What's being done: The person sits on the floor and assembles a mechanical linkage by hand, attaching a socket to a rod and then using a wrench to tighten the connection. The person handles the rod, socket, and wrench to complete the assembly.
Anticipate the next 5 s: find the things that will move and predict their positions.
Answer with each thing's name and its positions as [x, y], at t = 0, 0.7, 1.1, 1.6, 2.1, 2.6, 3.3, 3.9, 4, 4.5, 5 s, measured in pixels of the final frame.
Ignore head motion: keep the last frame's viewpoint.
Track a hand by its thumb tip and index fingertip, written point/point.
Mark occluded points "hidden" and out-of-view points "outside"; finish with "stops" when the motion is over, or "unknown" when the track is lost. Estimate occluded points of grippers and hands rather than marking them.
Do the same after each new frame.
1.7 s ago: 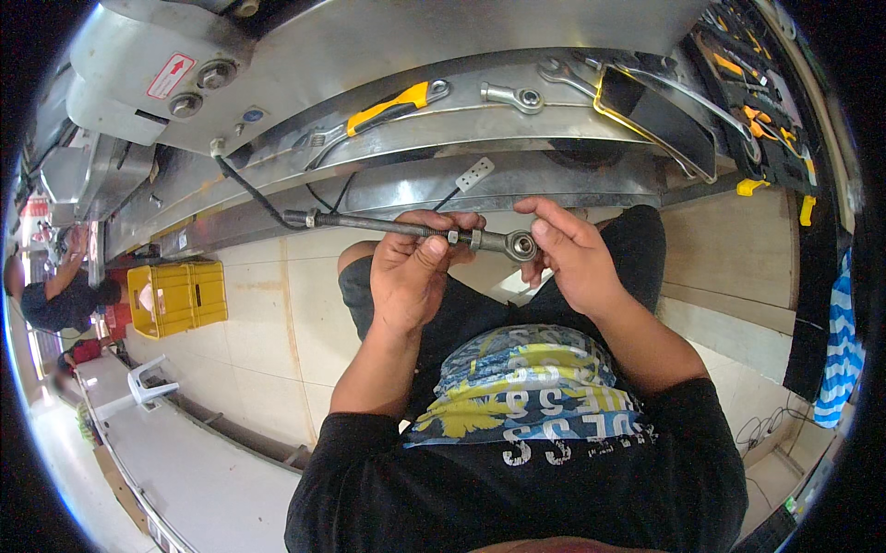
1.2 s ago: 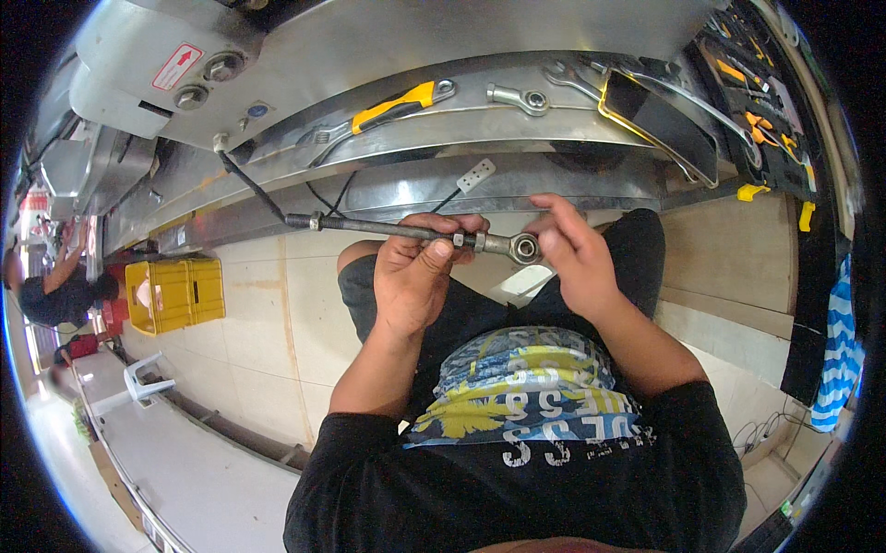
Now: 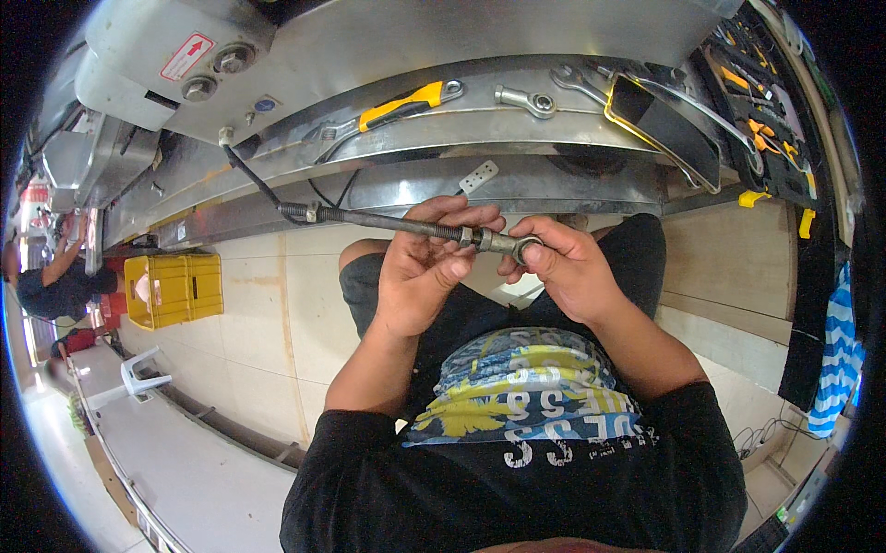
threaded steel rod with rod-end bearing: [413, 227] [412, 230] [412, 234] [411, 239] [410, 247] [414, 241] [412, 244] [410, 249] [411, 251] [416, 246] [423, 244]
left hand: [465, 255]/[457, 200] [473, 255]/[452, 186] [472, 259]/[452, 190] [477, 263]/[458, 195] [476, 270]/[457, 192] [479, 266]/[457, 192] [481, 269]/[459, 202] [480, 272]/[458, 230] [482, 273]/[457, 232] [479, 265]/[464, 222] [472, 255]/[469, 239]
right hand: [527, 252]/[507, 238] [523, 256]/[501, 243] [522, 255]/[500, 247] [524, 254]/[502, 246] [522, 262]/[507, 252] [521, 262]/[504, 257] [522, 255]/[505, 253] [526, 256]/[507, 254] [526, 254]/[508, 253] [533, 248]/[514, 249] [523, 262]/[517, 258]

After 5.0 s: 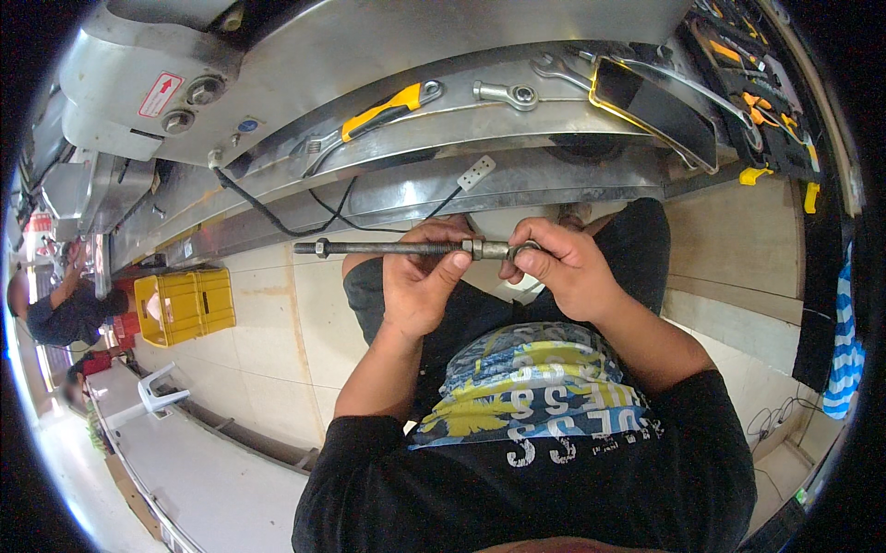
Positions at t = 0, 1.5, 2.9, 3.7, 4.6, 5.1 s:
threaded steel rod with rod-end bearing: [415, 247] [416, 247] [431, 248] [424, 268] stops
left hand: [465, 255]/[462, 239] [446, 242]/[464, 239] [482, 262]/[482, 264] [296, 215]/[334, 246] [303, 209]/[336, 244] [306, 210]/[335, 253]
right hand: [517, 259]/[511, 254] [522, 251]/[510, 245] [497, 273]/[505, 286] [489, 286]/[491, 301] [494, 278]/[494, 301] [495, 279]/[488, 298]

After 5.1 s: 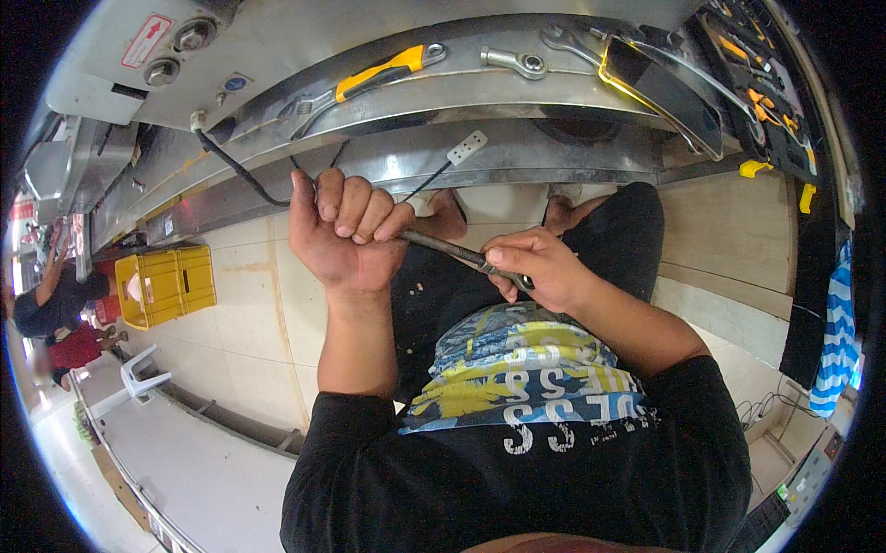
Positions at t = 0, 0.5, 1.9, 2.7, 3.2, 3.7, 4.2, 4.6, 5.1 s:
left hand: [293, 173]/[323, 219] [298, 174]/[322, 216] [297, 185]/[323, 229] [280, 190]/[307, 233] [276, 190]/[302, 232] [272, 183]/[297, 226] [306, 185]/[327, 231] stops
right hand: [491, 253]/[482, 272] [489, 271]/[480, 263] [491, 249]/[481, 267] [498, 243]/[476, 229] [494, 252]/[473, 232] [497, 251]/[478, 235] [487, 257]/[468, 228] [483, 254]/[461, 233] [489, 265]/[464, 228]

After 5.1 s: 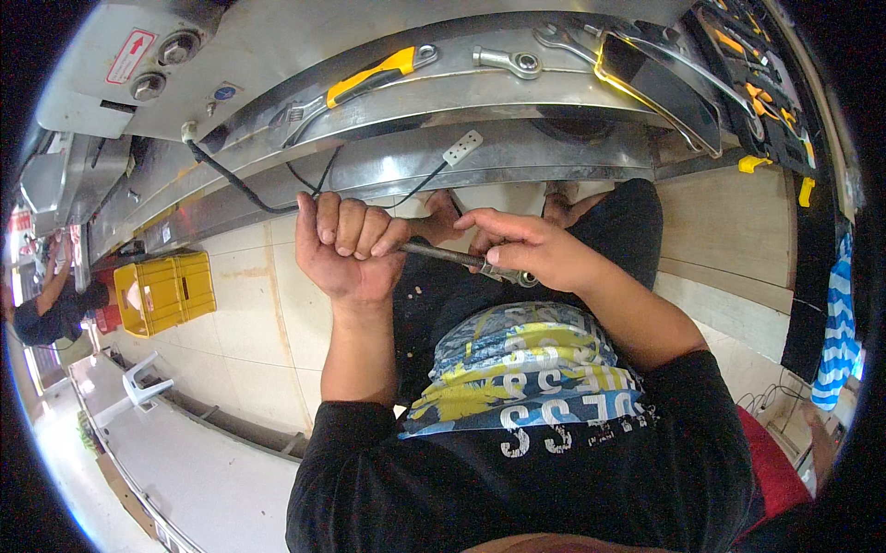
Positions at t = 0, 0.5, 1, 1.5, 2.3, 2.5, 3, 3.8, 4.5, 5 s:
threaded steel rod with rod-end bearing: [422, 250] [422, 247] [420, 247] [411, 240] [417, 231] [423, 227] [448, 247] [515, 241] [473, 221] [473, 217]
left hand: [298, 192]/[323, 241] [297, 190]/[322, 239] [299, 190]/[322, 238] [280, 199]/[306, 236] [364, 194]/[400, 195] [370, 196]/[407, 188] [484, 253]/[493, 229] [506, 248]/[512, 241] [468, 228]/[478, 221] [466, 227]/[478, 221]
right hand: [487, 268]/[461, 231] [487, 258]/[462, 219] [485, 267]/[457, 235] [494, 269]/[477, 241] [478, 270]/[475, 216] [489, 258]/[484, 210] [519, 254]/[500, 208] [690, 141]/[692, 102] [679, 132]/[683, 81] [684, 133]/[702, 76]

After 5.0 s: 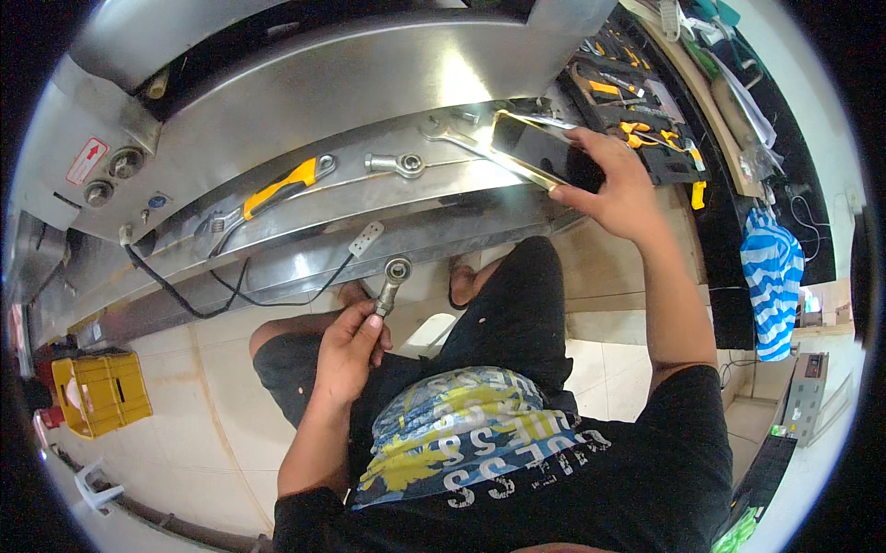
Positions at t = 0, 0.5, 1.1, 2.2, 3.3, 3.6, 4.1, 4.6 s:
threaded steel rod with rod-end bearing: [382, 307] [382, 303] [374, 307] [376, 307] [365, 311] [362, 349] [372, 369] [390, 324]
smartphone in yellow case: [550, 155] [488, 175] [542, 149] [532, 147] stops
silver combination wrench: [487, 153] [487, 153] [487, 153] [474, 167] [524, 316] [465, 311] [434, 325] [428, 320]
left hand: [377, 317]/[387, 310] [377, 312]/[386, 302] [368, 313]/[377, 304] [371, 315]/[380, 307] [363, 317]/[369, 318] [358, 352]/[370, 348] [371, 371]/[385, 369] [388, 330]/[389, 323]
right hand: [560, 192]/[574, 134] [511, 221]/[524, 155] [559, 188]/[572, 147] [561, 204]/[551, 185] [513, 363]/[491, 330] [495, 308]/[471, 294] [452, 318]/[431, 313] [429, 337]/[422, 332]

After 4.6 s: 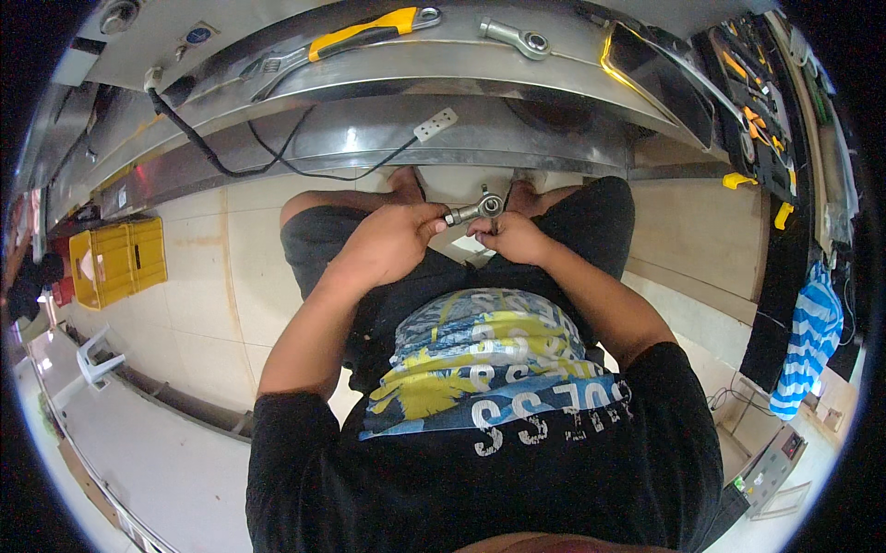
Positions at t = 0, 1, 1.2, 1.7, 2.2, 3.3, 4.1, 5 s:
threaded steel rod with rod-end bearing: [447, 218] [466, 220] [456, 238] [429, 227] [417, 235] [432, 214] [440, 213] [440, 220]
silver combination wrench: [487, 225] [499, 241] [489, 252] [476, 248] [480, 244] [498, 221] [504, 219] [506, 223]
long silver combination wrench: [694, 72] [694, 72] [694, 72] [694, 72] [694, 72] [694, 72] [735, 88] [653, 155]
left hand: [444, 225]/[445, 217] [466, 227]/[465, 217] [456, 246]/[453, 237] [407, 242]/[402, 239] [405, 254]/[394, 258] [414, 235]/[412, 226] [416, 238]/[415, 227] [423, 238]/[423, 229]
right hand: [479, 244]/[472, 236] [499, 213]/[493, 203] [496, 225]/[492, 219] [497, 185]/[475, 185] [473, 181]/[455, 183] [735, 165]/[742, 140] [786, 149]/[776, 111] [705, 208]/[703, 190]

